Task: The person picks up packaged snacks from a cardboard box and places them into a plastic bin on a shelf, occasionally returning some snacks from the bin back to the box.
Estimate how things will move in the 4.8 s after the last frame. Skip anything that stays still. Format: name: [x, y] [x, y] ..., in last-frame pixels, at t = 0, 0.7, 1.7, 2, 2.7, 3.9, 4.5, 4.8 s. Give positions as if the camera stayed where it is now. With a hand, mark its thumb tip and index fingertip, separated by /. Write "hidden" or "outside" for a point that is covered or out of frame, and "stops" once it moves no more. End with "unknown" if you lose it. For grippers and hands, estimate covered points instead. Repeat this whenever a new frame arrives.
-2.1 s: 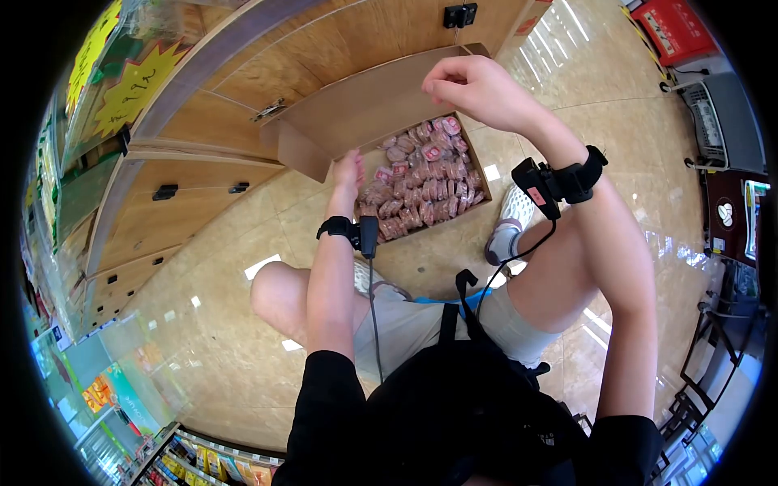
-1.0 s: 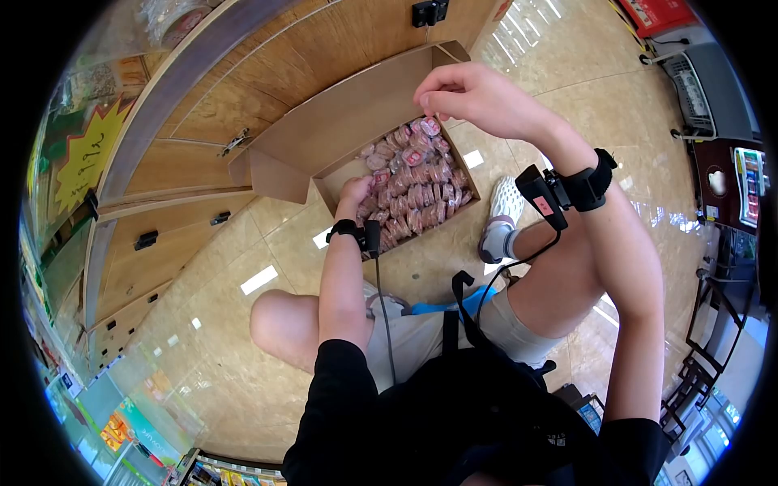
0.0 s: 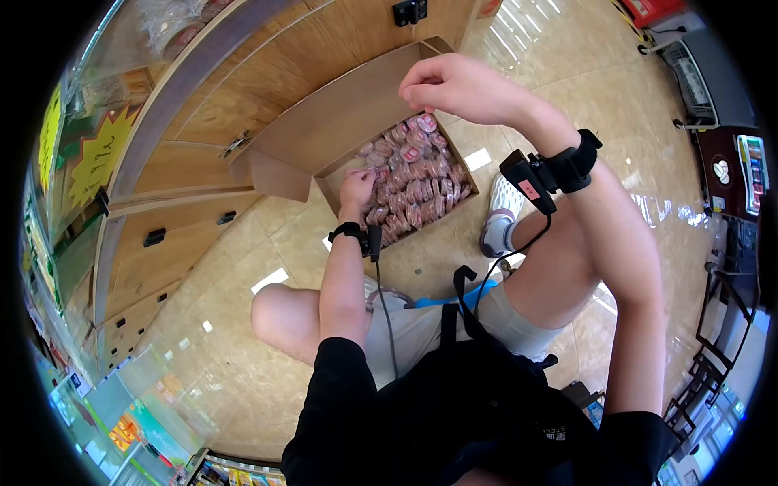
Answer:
round snack in clear and red wrapper: [378, 174] [368, 159] [319, 133] [318, 130] [341, 107] hidden hidden hidden
left hand: [374, 173]/[369, 173] [364, 164]/[360, 162] [292, 163]/[310, 142] [294, 161]/[313, 145] [260, 151]/[277, 137] [228, 145]/[247, 136] [208, 149]/[225, 138] [213, 146]/[226, 135]
right hand: [412, 97]/[411, 98] [391, 103]/[392, 102] [343, 133]/[348, 119] [339, 128]/[335, 120] [358, 104]/[357, 92] unknown

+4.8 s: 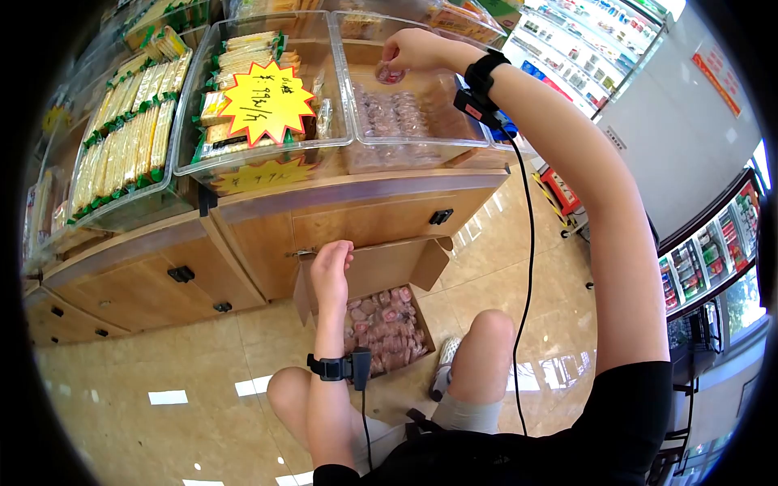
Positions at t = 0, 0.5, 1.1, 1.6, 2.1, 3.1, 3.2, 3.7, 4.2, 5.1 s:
round snack in clear and red wrapper: [389, 73] [379, 79] [373, 84] [371, 87] [369, 87] hidden hidden hidden hidden hidden
left hand: [343, 245]/[351, 244] [348, 244]/[354, 244] [349, 243]/[354, 246] [350, 244]/[355, 246] [351, 246]/[355, 247] [370, 273]/[371, 272] [364, 276]/[364, 276] [371, 282]/[372, 282] [384, 283]/[384, 285] [377, 290]/[372, 291]
right hand: [389, 66]/[390, 58] [375, 78]/[377, 70] [375, 89]/[373, 87] [371, 87]/[375, 88] [369, 89]/[371, 87] [415, 75]/[405, 69] [424, 86]/[413, 80] [470, 112]/[460, 113] [504, 170]/[500, 177] [465, 255]/[459, 257]

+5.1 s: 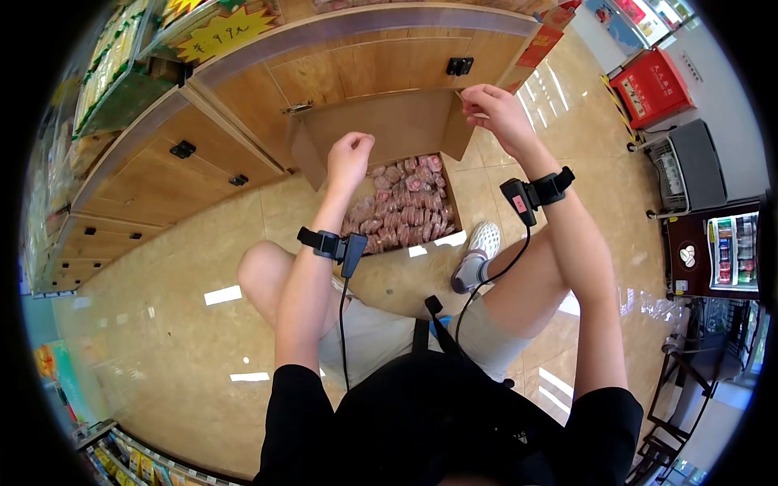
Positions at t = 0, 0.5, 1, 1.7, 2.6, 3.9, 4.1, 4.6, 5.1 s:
round snack in clear and red wrapper: hidden hidden hidden hidden hidden [374, 172] [367, 173] [364, 156] [376, 139]
left hand: [370, 138]/[369, 141] [363, 136]/[365, 142] [353, 151]/[353, 158] [353, 175]/[351, 182] [371, 166]/[372, 171] [373, 164]/[370, 172] [367, 166]/[365, 174] [356, 149]/[358, 154] [363, 135]/[366, 141]
right hand: [470, 91]/[465, 96] [431, 117]/[430, 125] [428, 121]/[427, 130] [428, 120]/[430, 129] [433, 129]/[431, 136] [430, 128]/[428, 136] [431, 125]/[429, 132] [434, 117]/[433, 124] [431, 127]/[427, 131]

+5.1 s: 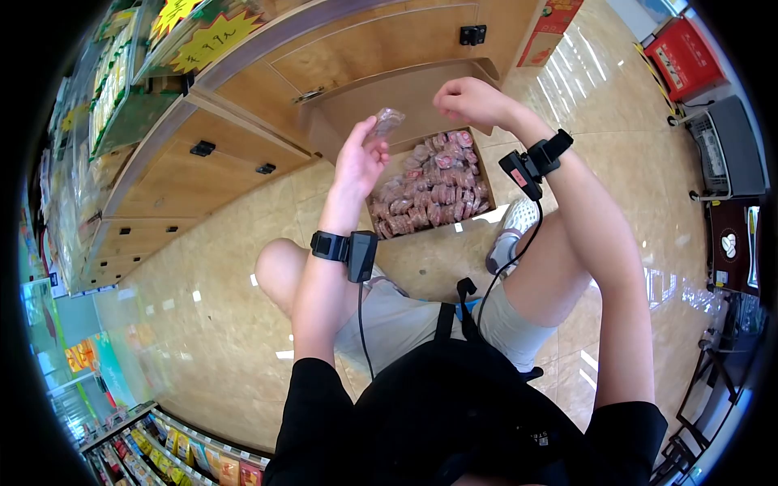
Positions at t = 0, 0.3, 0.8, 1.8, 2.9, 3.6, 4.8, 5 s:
round snack in clear and red wrapper: [387, 122] [396, 119] [388, 111] [381, 106] outside hidden outside outside
left hand: [371, 119]/[377, 124] [379, 122]/[383, 120] [390, 122]/[376, 103] [368, 115]/[358, 101] [297, 111]/[304, 99] [281, 100]/[290, 92] [288, 94]/[297, 88] [286, 96]/[296, 90]
right hand: [442, 104]/[440, 108] [417, 100]/[419, 110] [400, 103]/[402, 99] [392, 101]/[391, 98] outside unknown

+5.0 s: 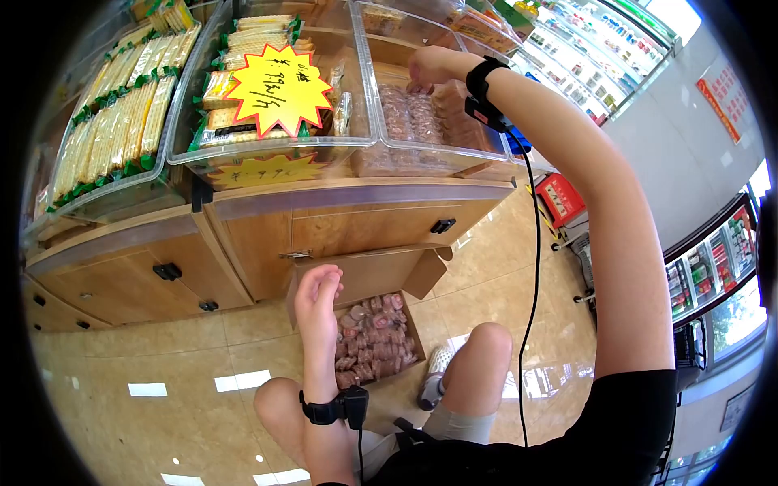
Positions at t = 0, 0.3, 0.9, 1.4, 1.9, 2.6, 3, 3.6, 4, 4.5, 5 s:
left hand: [333, 275]/[337, 270] [340, 277]/[341, 271] [348, 279]/[346, 274] [348, 278]/[350, 272] [351, 278]/[354, 272] [353, 282]/[359, 278] [362, 288]/[366, 285] [359, 297]/[365, 297] [365, 300]/[369, 300] [376, 312]/[378, 310] [374, 307]/[375, 307]
right hand: [424, 85]/[419, 82] [423, 88]/[419, 85] [418, 91]/[415, 89] [408, 86]/[411, 90] [407, 83]/[405, 87] [432, 78]/[425, 75] [466, 88]/[453, 82] [531, 143]/[516, 133] [509, 219]/[500, 213] [471, 257]/[462, 255] [444, 273]/[435, 275]

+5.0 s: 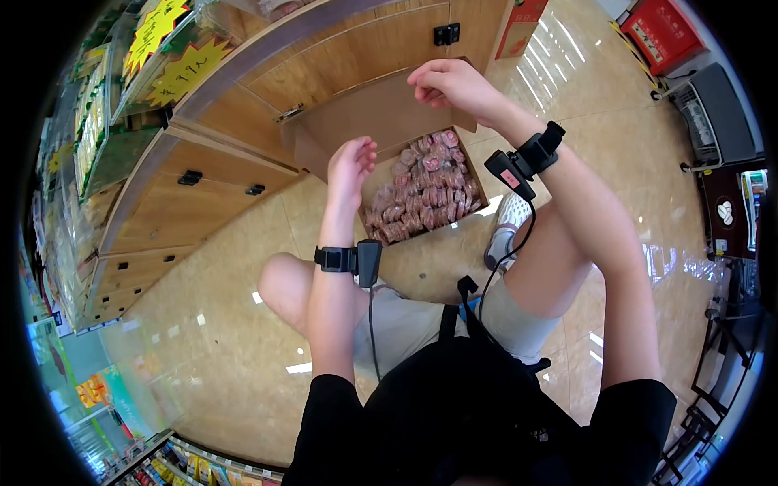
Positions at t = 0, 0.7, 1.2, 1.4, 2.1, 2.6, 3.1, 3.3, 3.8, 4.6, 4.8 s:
round snack in clear and red wrapper: hidden hidden hidden hidden hidden hidden [402, 196] [400, 192] [402, 174] [401, 123] [399, 118]
left hand: [360, 140]/[368, 141] [381, 163]/[383, 169] [405, 183]/[399, 186] [408, 186]/[404, 187] [405, 187]/[402, 188] [407, 189]/[404, 191] [408, 191]/[405, 195] [400, 187]/[401, 188] [399, 169]/[397, 170] [383, 132]/[391, 124] [372, 125]/[388, 117]
right hand: [420, 78]/[413, 85] [403, 102]/[399, 111] [419, 95]/[415, 102] [423, 93]/[419, 100] [424, 93]/[420, 101] [424, 97]/[420, 103] [425, 99]/[421, 105] [422, 99]/[419, 105] [419, 96]/[417, 103] [422, 98]/[418, 102] [415, 101]/[413, 102]

